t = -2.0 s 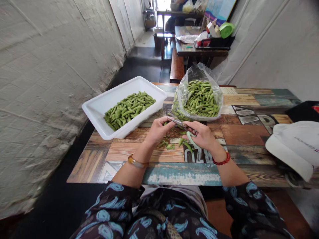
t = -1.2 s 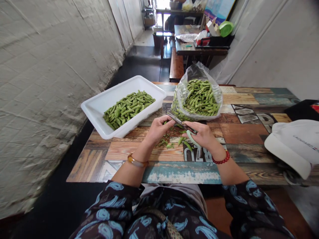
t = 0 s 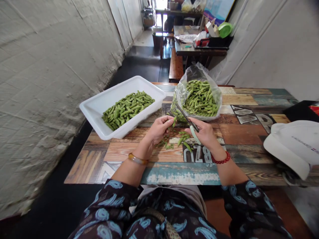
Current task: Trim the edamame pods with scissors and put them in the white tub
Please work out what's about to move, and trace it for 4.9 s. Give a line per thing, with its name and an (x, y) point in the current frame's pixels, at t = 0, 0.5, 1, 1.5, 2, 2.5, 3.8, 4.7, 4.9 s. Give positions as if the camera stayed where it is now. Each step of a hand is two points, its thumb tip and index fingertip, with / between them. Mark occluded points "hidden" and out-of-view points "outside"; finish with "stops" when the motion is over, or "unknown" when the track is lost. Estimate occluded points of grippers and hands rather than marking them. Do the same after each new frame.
scissors with pale green handles: (190, 123) (185, 126) (184, 126) (184, 127) (186, 125) (184, 126) (185, 126) (195, 121) (196, 121)
left hand: (176, 120)/(175, 122) (176, 120)/(173, 121) (175, 120)/(174, 122) (175, 122)/(174, 125) (171, 118)/(166, 118) (174, 119)/(174, 121) (172, 121)/(172, 121) (185, 131)/(183, 133) (188, 132)/(186, 133)
right hand: (186, 129)/(186, 119) (183, 134)/(183, 122) (183, 135)/(182, 123) (183, 136)/(182, 125) (182, 134)/(183, 122) (182, 135)/(182, 123) (183, 133)/(182, 123) (189, 126)/(190, 115) (189, 125)/(191, 114)

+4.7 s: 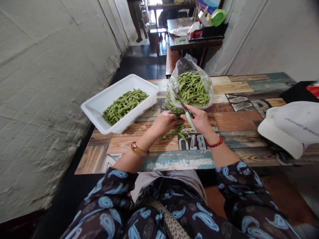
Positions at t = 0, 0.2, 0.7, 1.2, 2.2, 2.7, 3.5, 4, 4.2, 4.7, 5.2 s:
scissors with pale green handles: (186, 112) (187, 111) (183, 115) (179, 117) (177, 120) (182, 116) (178, 117) (175, 118) (174, 118) (175, 118) (183, 112)
left hand: (177, 121)/(176, 124) (182, 123)/(180, 124) (168, 113)/(167, 111) (163, 111)/(162, 107) (168, 116)/(169, 117) (161, 111)/(159, 114) (164, 111)/(164, 111) (164, 111)/(163, 113) (165, 112)/(165, 114) (166, 112)/(166, 115) (175, 128)/(172, 129)
right hand: (180, 116)/(182, 106) (180, 116)/(182, 105) (177, 122)/(178, 110) (176, 124)/(176, 114) (177, 128)/(175, 118) (179, 122)/(179, 113) (176, 124)/(176, 114) (174, 127)/(173, 115) (174, 127)/(173, 115) (174, 126)/(173, 116) (179, 119)/(180, 108)

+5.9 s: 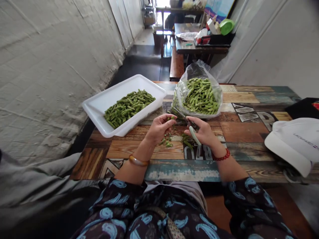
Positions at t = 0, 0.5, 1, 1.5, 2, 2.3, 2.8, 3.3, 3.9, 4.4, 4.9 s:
scissors with pale green handles: (188, 123) (184, 125) (184, 125) (188, 122) (183, 125) (183, 124) (195, 119) (193, 119) (189, 122) (184, 125) (189, 123)
left hand: (176, 121)/(175, 118) (177, 123)/(177, 121) (177, 123)/(177, 122) (172, 117)/(167, 117) (174, 118)/(170, 118) (175, 120)/(171, 120) (171, 121)/(169, 118) (187, 135)/(188, 134) (176, 120)/(174, 119) (177, 122)/(176, 123) (172, 116)/(168, 118)
right hand: (184, 131)/(184, 118) (182, 135)/(181, 122) (183, 136)/(181, 124) (184, 129)/(185, 119) (181, 134)/(180, 121) (181, 134)/(181, 122) (189, 124)/(191, 113) (187, 126)/(188, 114) (184, 130)/(185, 118) (182, 136)/(181, 123) (185, 129)/(184, 119)

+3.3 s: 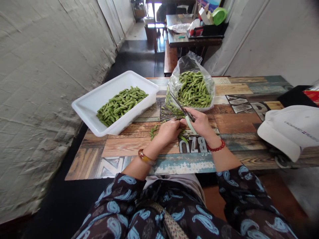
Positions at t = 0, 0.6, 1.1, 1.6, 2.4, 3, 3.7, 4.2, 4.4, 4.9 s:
scissors with pale green handles: (186, 114) (182, 117) (177, 121) (182, 118) (176, 120) (186, 114) (185, 113) (180, 118) (178, 119) (178, 121)
small bunch of green edamame pods: (161, 119) (161, 116) (159, 118) (160, 118) (157, 117) (164, 125) (168, 125) (159, 117) stops
left hand: (182, 130)/(182, 129) (168, 115)/(167, 115) (170, 117)/(169, 119) (163, 112)/(161, 114) (168, 116)/(165, 115) (170, 115)/(170, 122) (179, 128)/(175, 128) (168, 115)/(167, 115) (169, 116)/(168, 116) (169, 117)/(168, 119)
right hand: (180, 121)/(181, 109) (178, 125)/(178, 113) (176, 131)/(174, 119) (178, 124)/(178, 114) (175, 130)/(174, 118) (180, 121)/(182, 109) (180, 121)/(181, 110) (178, 128)/(177, 115) (177, 129)/(176, 116) (178, 130)/(177, 119)

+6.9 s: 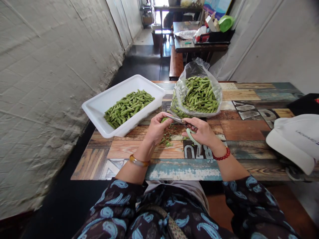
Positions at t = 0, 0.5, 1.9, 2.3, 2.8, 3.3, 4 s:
scissors with pale green handles: (184, 123) (184, 124) (191, 120) (185, 123) (185, 123) (187, 120) (185, 122)
left hand: (175, 120)/(171, 118) (175, 120)/(170, 119) (178, 119)/(177, 121) (177, 120)/(178, 120) (177, 121)/(177, 122) (171, 115)/(166, 116) (175, 118)/(170, 120)
right hand: (183, 134)/(181, 122) (183, 134)/(181, 123) (187, 129)/(187, 116) (185, 134)/(184, 121) (186, 133)/(184, 123) (185, 130)/(185, 118) (182, 133)/(182, 120)

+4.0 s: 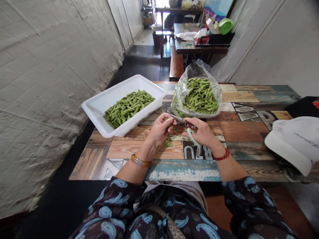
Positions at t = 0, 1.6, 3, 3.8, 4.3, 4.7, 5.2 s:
scissors with pale green handles: (185, 123) (194, 120) (217, 110) (203, 114) (190, 121) (182, 123) (180, 126)
handful of green edamame pods: hidden hidden (190, 101) (174, 134) stops
left hand: (176, 119)/(171, 120) (138, 98)/(138, 94) (189, 106)/(190, 99) (169, 119)/(169, 117) (171, 119)/(169, 118) (168, 120)/(164, 117) (173, 123)/(173, 123)
right hand: (182, 133)/(182, 120) (189, 125)/(189, 114) (207, 114)/(209, 103) (194, 121)/(196, 109) (184, 128)/(185, 117) (180, 133)/(180, 120) (179, 136)/(179, 124)

